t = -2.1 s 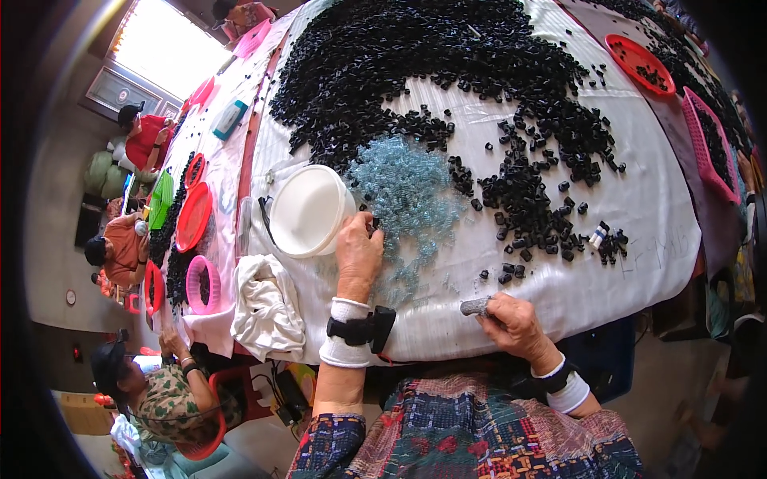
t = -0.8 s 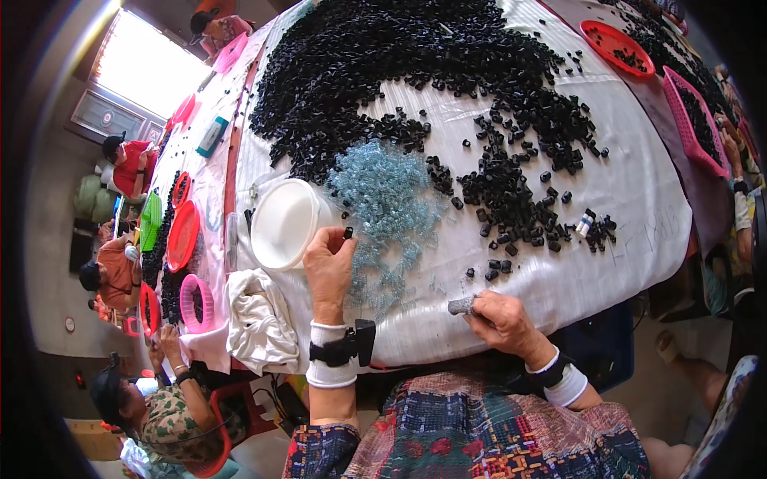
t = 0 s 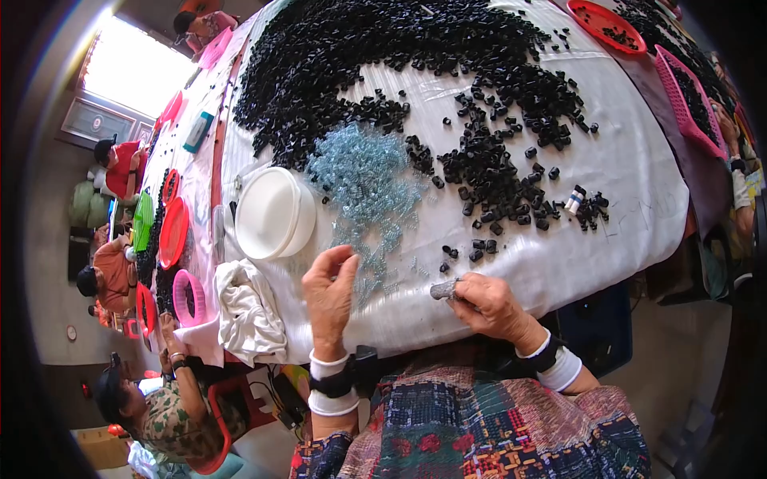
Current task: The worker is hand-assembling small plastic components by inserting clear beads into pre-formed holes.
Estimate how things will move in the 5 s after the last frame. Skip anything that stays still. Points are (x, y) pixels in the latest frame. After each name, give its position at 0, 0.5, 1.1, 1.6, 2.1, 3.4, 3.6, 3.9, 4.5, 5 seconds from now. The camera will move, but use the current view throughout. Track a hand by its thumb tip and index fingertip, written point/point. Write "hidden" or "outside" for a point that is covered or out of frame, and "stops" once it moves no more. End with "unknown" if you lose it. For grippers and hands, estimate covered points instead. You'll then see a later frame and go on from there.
small black plastic cap: hidden hidden hidden hidden hidden hidden (428, 304) (400, 295) (407, 295) (433, 291)
left hand: (356, 259)/(352, 249) (348, 278)/(335, 261) (364, 262)/(353, 250) (422, 282)/(425, 273) (414, 288)/(417, 275) (431, 296)/(432, 286) (425, 308)/(426, 293) (395, 302)/(398, 290) (403, 302)/(403, 292) (432, 300)/(427, 285)
right hand: (454, 303)/(455, 296) (463, 297)/(463, 291) (476, 265)/(475, 254) (485, 259)/(482, 242) (477, 263)/(474, 251) (450, 300)/(437, 281) (442, 310)/(426, 292) (450, 277)/(443, 266) (433, 284)/(425, 270) (451, 298)/(443, 283)

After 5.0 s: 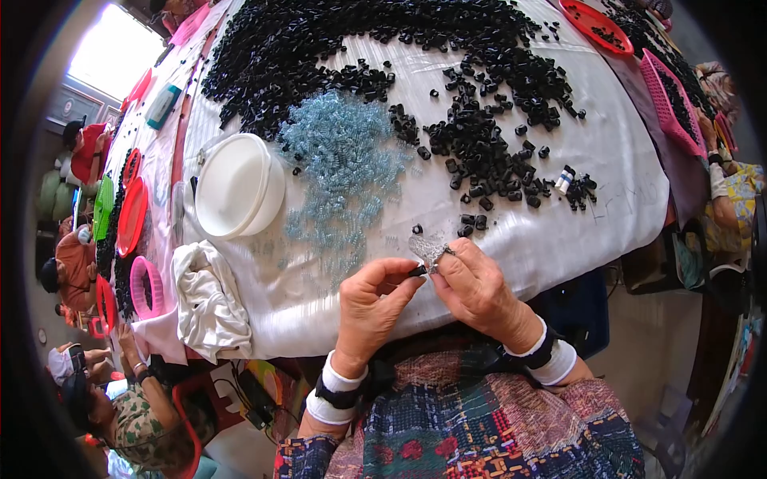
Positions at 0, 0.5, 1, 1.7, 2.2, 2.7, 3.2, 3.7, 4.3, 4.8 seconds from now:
small black plastic cap: (418, 271) (430, 274) (426, 272) (412, 267) (414, 266) (432, 264) (429, 266) (433, 265) (431, 268) (432, 261)
left hand: (417, 281)/(411, 264) (426, 283)/(427, 269) (423, 281)/(423, 267) (409, 277)/(408, 264) (409, 276)/(408, 264) (428, 275)/(427, 263) (430, 275)/(428, 263) (433, 275)/(430, 264) (434, 275)/(431, 265) (431, 266)/(431, 263)
right hand: (440, 278)/(434, 260) (447, 269)/(446, 257) (439, 269)/(440, 255) (446, 252)/(443, 239) (442, 256)/(435, 240) (447, 261)/(449, 240) (446, 264)/(446, 249) (451, 265)/(451, 253) (449, 269)/(447, 256) (449, 269)/(443, 257)

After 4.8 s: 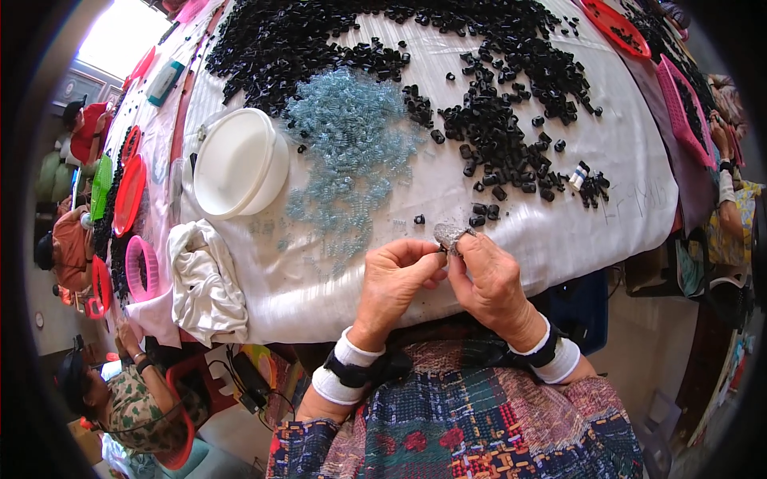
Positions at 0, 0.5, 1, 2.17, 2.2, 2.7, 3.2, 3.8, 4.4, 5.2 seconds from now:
white plastic bowl: (241, 163) (241, 163) (241, 163) (241, 163) (241, 163) (241, 163) (250, 156) (260, 160) (260, 152) (273, 150)
small black plastic cap: (442, 249) (435, 255) (439, 258) (449, 252) (450, 253) (229, 167) (257, 170) stops
left hand: (440, 255)/(440, 251) (429, 251)/(433, 253) (434, 254)/(437, 253) (445, 260)/(445, 257) (444, 260)/(444, 258) (234, 175)/(227, 173) (276, 190)/(273, 184) (275, 198)/(269, 191) (286, 191)/(278, 184) (356, 188)/(348, 165)
right hand: (459, 258)/(455, 246) (430, 275)/(444, 248) (437, 273)/(448, 256) (447, 265)/(461, 258) (446, 267)/(459, 256) (463, 261)/(477, 242) (465, 262)/(477, 246) (464, 259)/(474, 246) (463, 261)/(471, 245) (481, 248)/(485, 235)

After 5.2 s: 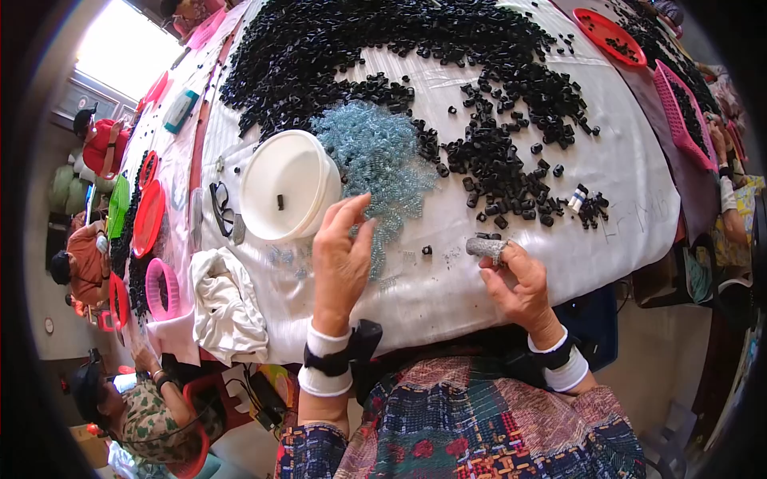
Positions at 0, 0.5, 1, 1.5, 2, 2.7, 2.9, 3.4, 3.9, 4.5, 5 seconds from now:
small black plastic cap: hidden hidden hidden hidden (478, 231) (471, 251) (441, 275) (393, 268) (397, 271) (412, 272) (439, 278)
left hand: (366, 222)/(359, 200) (416, 242)/(421, 219) (409, 255)/(413, 239) (411, 278)/(414, 265) (423, 285)/(423, 268) (444, 284)/(444, 273) (439, 280)/(438, 268) (394, 273)/(394, 262) (398, 278)/(398, 264) (411, 281)/(409, 265) (438, 287)/(434, 271)
right hand: (484, 273)/(488, 261) (512, 253)/(515, 245) (491, 249)/(490, 237) (465, 269)/(457, 255) (498, 250)/(495, 237) (479, 261)/(479, 242) (451, 286)/(450, 267) (449, 274)/(440, 259) (429, 281)/(420, 263) (443, 270)/(441, 257) (456, 283)/(451, 271)

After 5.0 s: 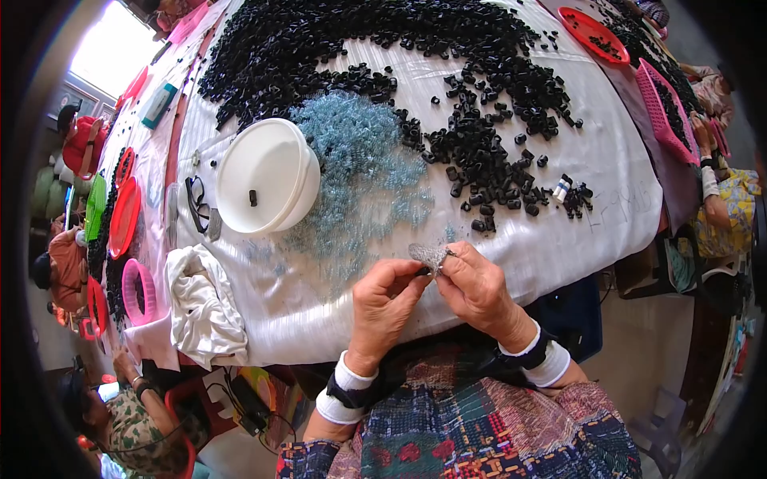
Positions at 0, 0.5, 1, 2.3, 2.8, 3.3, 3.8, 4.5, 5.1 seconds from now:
small black plastic cap: (424, 271) (429, 271) (407, 265) (441, 266) (440, 267) (440, 269) (440, 263) (437, 266) (440, 271)
left hand: (424, 280)/(419, 264) (430, 277)/(429, 262) (410, 276)/(408, 263) (440, 279)/(436, 263) unknown
right hand: (442, 275)/(438, 262) (448, 273)/(442, 259) (454, 259)/(449, 241) (461, 267)/(460, 255) (458, 269)/(455, 255) (458, 270)/(453, 256) (458, 270)/(454, 258) (429, 284)/(443, 259) (440, 285)/(449, 263)

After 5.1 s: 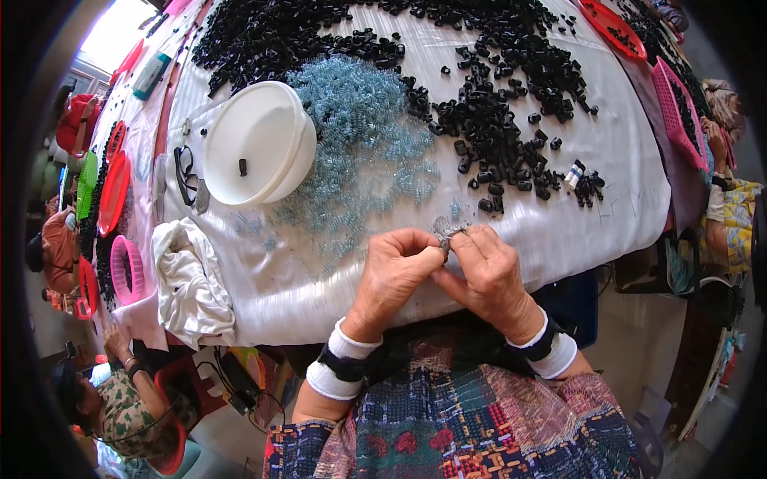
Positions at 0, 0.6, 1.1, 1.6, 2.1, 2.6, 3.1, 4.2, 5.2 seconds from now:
small black plastic cap: (443, 251) (445, 252) (437, 256) (440, 253) (437, 251) (432, 240) (441, 243) stops
right hand: (442, 267)/(453, 243) (441, 262)/(456, 245) (435, 264)/(451, 248) (436, 262)/(451, 244) (436, 260)/(449, 247) (451, 257)/(459, 245) (452, 245)/(455, 229) (459, 237)/(467, 216) (457, 241)/(459, 226)

